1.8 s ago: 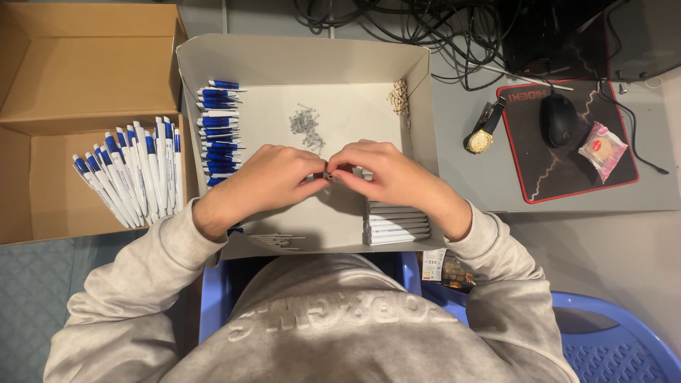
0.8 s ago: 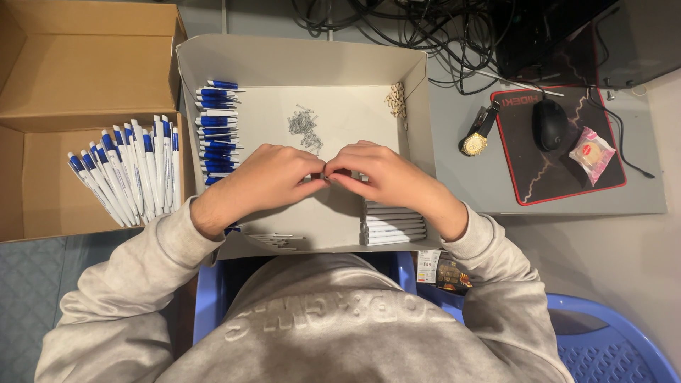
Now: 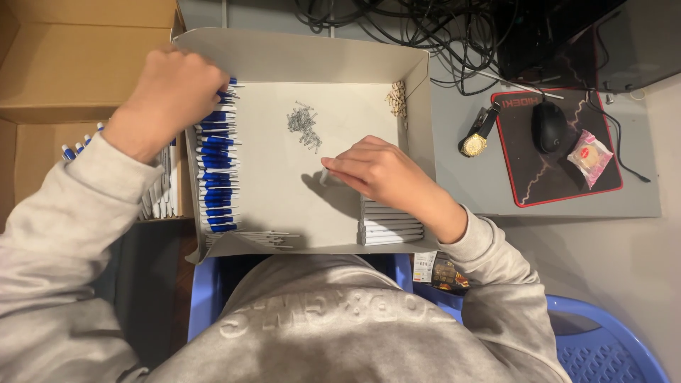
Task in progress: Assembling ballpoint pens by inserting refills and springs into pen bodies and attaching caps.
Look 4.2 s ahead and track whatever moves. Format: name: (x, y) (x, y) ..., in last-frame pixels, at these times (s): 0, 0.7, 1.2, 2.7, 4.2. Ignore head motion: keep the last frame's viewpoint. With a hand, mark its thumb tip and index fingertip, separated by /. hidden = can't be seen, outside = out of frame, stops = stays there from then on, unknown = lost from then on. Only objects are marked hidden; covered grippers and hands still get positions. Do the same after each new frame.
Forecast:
blue pen cap with white clicker: hidden hidden (231, 90) (299, 161) (277, 178)
left hand: (205, 92)/(212, 96) (193, 92)/(202, 105) (227, 97)/(224, 89) (298, 165)/(308, 159) (288, 183)/(297, 176)
right hand: (333, 175)/(325, 163) (331, 177)/(331, 168) (330, 180)/(328, 171) (335, 168)/(315, 161) (366, 181)/(354, 173)

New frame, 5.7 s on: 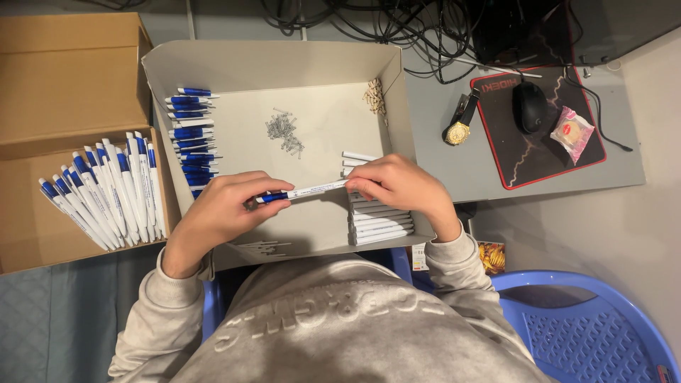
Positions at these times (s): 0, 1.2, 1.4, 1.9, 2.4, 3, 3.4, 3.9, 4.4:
right hand: (348, 180)/(357, 193) (345, 182)/(368, 197) (345, 182)/(372, 199) (351, 184)/(343, 177) (350, 182)/(344, 186) (347, 180)/(362, 196) (348, 180)/(357, 192) (350, 183)/(344, 187) (347, 181)/(361, 196)

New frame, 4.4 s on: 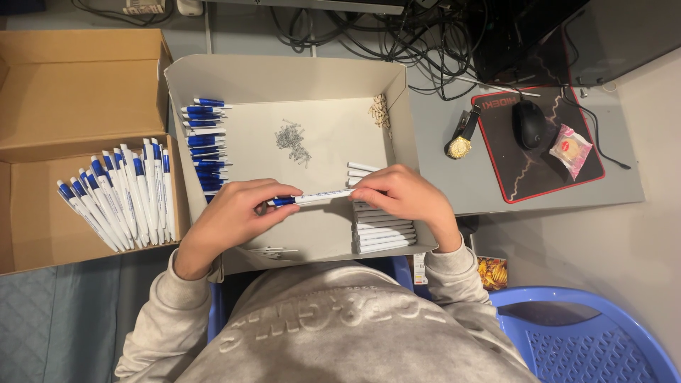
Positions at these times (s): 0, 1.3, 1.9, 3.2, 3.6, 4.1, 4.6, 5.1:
right hand: (351, 189)/(364, 204) (354, 186)/(371, 203) (355, 190)/(352, 196) (356, 187)/(370, 208) (355, 190)/(358, 197) (352, 189)/(374, 205) (354, 188)/(369, 209) (353, 192)/(360, 201)

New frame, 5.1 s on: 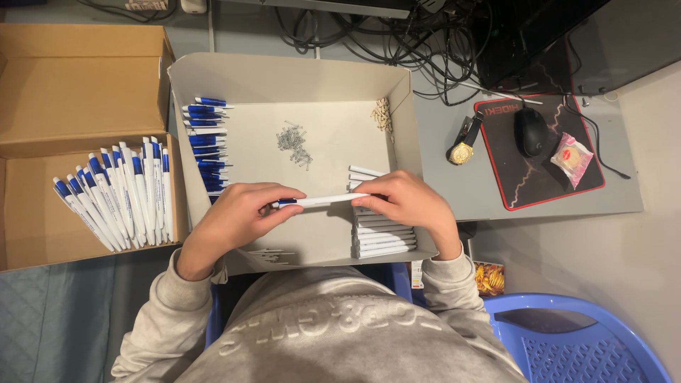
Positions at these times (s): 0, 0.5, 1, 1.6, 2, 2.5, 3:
white pen barrel: (331, 198) (326, 201) (327, 199) (332, 196) (330, 197) (295, 190) (115, 167)
blue pen cap with white clicker: (285, 202) (285, 203) (286, 201) (287, 196) (284, 196) (237, 187) (67, 121)
left hand: (293, 208)/(303, 198) (295, 210)/(304, 198) (296, 209)/(304, 199) (293, 199)/(305, 193) (294, 203)/(304, 190) (260, 198)/(258, 184) (88, 133)/(60, 103)
right hand: (354, 197)/(362, 207) (354, 197)/(377, 214) (356, 196)/(366, 212) (354, 200)/(360, 208) (356, 200)/(346, 200) (356, 204)/(348, 201) (357, 206)/(351, 207)

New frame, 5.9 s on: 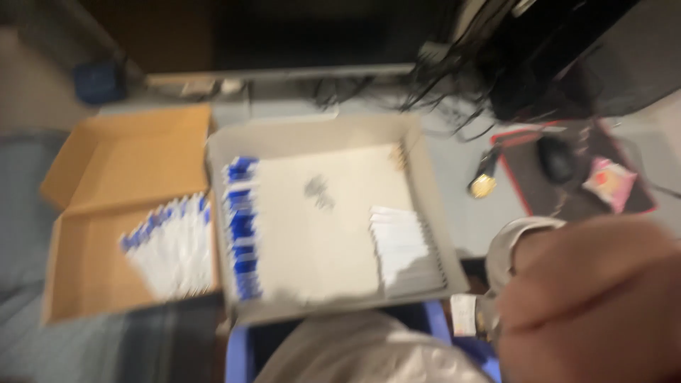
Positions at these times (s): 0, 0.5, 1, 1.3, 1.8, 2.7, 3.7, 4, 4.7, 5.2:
thin white ink refill: hidden hidden hidden hidden hidden hidden (361, 251) (372, 252) (371, 240) (372, 239)
right hand: (488, 297)/(586, 366) (451, 344)/(558, 347) (403, 240)/(388, 246) (392, 248)/(386, 252) (386, 244)/(381, 246) (388, 242)/(382, 245) (379, 254)/(370, 250) (381, 249)/(379, 253) (385, 246)/(383, 250) (385, 245)/(382, 249)

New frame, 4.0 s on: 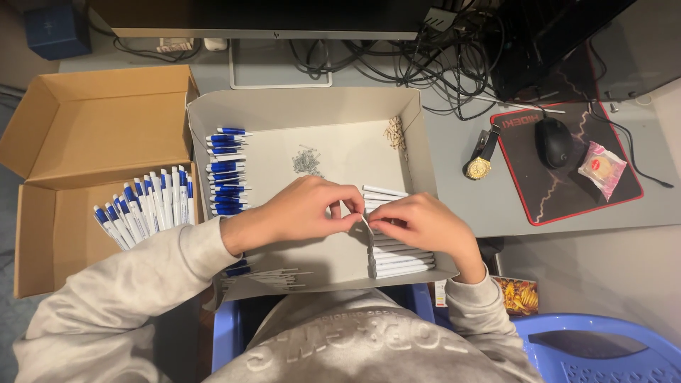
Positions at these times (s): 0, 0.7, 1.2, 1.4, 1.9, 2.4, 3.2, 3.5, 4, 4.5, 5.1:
thin white ink refill: (367, 224) (366, 212) (366, 211) (367, 211) (367, 211) (368, 210) (369, 211) (370, 210) (371, 206) stops
small metal spring: hidden hidden hidden hidden hidden hidden (324, 174) (337, 163) (358, 183) (366, 197) (362, 189)
left hand: (352, 217)/(354, 217) (319, 179)/(323, 177) (310, 185)/(316, 177) (310, 182)/(316, 176) (312, 181)/(316, 177) (312, 181)/(316, 177) (318, 173)/(322, 172) (331, 162)/(332, 161) (349, 175)/(354, 178) (358, 190)/(362, 195) (352, 181)/(356, 184)

